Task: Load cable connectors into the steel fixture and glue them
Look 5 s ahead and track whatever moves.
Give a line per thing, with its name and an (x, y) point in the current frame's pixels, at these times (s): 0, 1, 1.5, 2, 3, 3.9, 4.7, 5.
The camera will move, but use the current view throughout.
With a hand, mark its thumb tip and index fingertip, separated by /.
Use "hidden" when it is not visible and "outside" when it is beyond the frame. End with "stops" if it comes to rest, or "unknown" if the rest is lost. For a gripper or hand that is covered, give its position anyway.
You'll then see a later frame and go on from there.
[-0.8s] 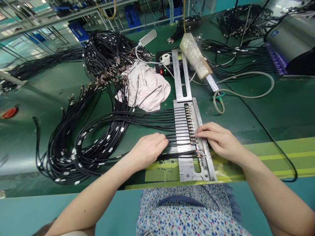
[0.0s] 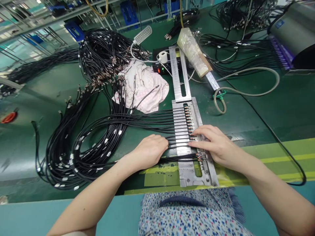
bunch of black cables with metal connectors: (102, 170) (100, 176) (98, 177) (99, 177) (99, 175) (99, 180) stops
left hand: (166, 146)/(163, 152) (173, 159)/(170, 163) (165, 151)/(166, 157) (172, 154)/(166, 157) (175, 151)/(169, 156) (173, 161)/(171, 159) (164, 153)/(163, 159) (164, 152)/(164, 159)
right hand: (207, 143)/(190, 145) (212, 153)/(200, 162) (220, 153)/(205, 156) (216, 147)/(201, 150) (208, 146)/(194, 150) (210, 148)/(193, 148) (213, 163)/(199, 163) (216, 165)/(202, 166)

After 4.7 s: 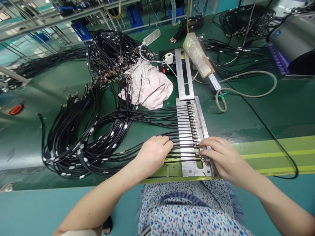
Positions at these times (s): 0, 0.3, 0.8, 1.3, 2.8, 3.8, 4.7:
bunch of black cables with metal connectors: (108, 167) (108, 168) (109, 166) (109, 167) (107, 166) (104, 173) (106, 169)
left hand: (168, 146)/(167, 151) (168, 145)/(167, 151) (169, 145)/(170, 153) (173, 149)/(173, 154) (176, 156)/(180, 153) (171, 154)/(174, 157) (177, 157)/(183, 151)
right hand: (214, 155)/(201, 155) (217, 157)/(204, 157) (218, 150)/(205, 151) (212, 148)/(197, 148) (204, 145)/(190, 151) (222, 153)/(207, 150) (201, 156)/(192, 153)

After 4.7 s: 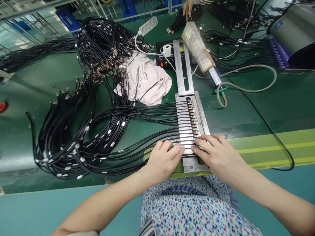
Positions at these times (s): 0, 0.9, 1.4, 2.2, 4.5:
left hand: (178, 154)/(183, 147) (171, 155)/(172, 160) (168, 154)/(176, 155) (179, 161)/(184, 154) unknown
right hand: (202, 152)/(193, 149) (223, 154)/(207, 147) (204, 156)/(196, 153) (209, 157)/(197, 154) (235, 116)/(220, 107)

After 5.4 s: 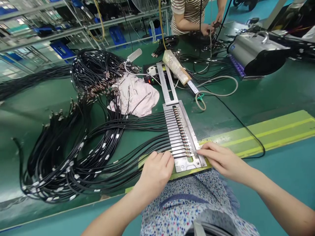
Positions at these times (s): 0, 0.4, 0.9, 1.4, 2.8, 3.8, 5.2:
slotted steel fixture lid: (167, 83) (167, 83) (167, 83) (167, 83) (167, 83) hidden (183, 135)
bunch of black cables with metal connectors: (94, 185) (99, 182) (99, 184) (96, 184) (106, 181) hidden hidden
left hand: (168, 161)/(170, 164) (170, 161)/(174, 160) (170, 161)/(175, 157) (171, 154)/(170, 157) (177, 137)/(178, 126) (167, 109)/(169, 110) (191, 79)/(195, 72)
right hand: (209, 155)/(195, 153) (204, 155)/(187, 154) (197, 157)/(185, 156) (205, 153)/(191, 151) (181, 111)/(173, 113) unknown

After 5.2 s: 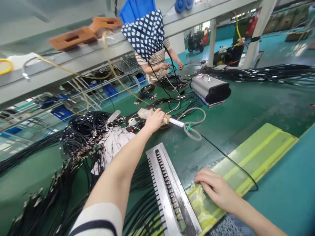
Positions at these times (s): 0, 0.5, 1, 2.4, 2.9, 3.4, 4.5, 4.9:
black glue syringe with green cap: (172, 121) (192, 129) (237, 122) (232, 133) (210, 133) (209, 141) stops
tape-wrapped cardboard sleeve: (154, 116) (174, 141) hidden (156, 121) stops
left hand: (164, 122)/(165, 116) (193, 160)/(176, 137) unknown
right hand: (202, 180)/(194, 184) (214, 149)/(200, 132) (297, 134)/(258, 128) (205, 149)/(203, 143) (155, 146)/(158, 142) (159, 147)/(161, 146) stops

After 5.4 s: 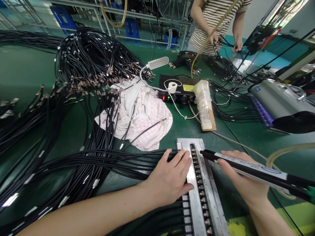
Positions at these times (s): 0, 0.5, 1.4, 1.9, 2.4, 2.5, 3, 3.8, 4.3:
black glue syringe with green cap: (252, 170) (252, 168) (253, 171) (253, 171) (256, 175) (256, 175) (253, 173) (254, 173) (272, 185)
right hand: (219, 158)/(220, 154) (217, 157)/(218, 155) (219, 158)/(219, 154) (219, 158)/(219, 155) (223, 161)/(223, 159) (221, 160)/(222, 158) (220, 160)/(221, 159) (220, 160)/(221, 158) (241, 170)/(244, 164)

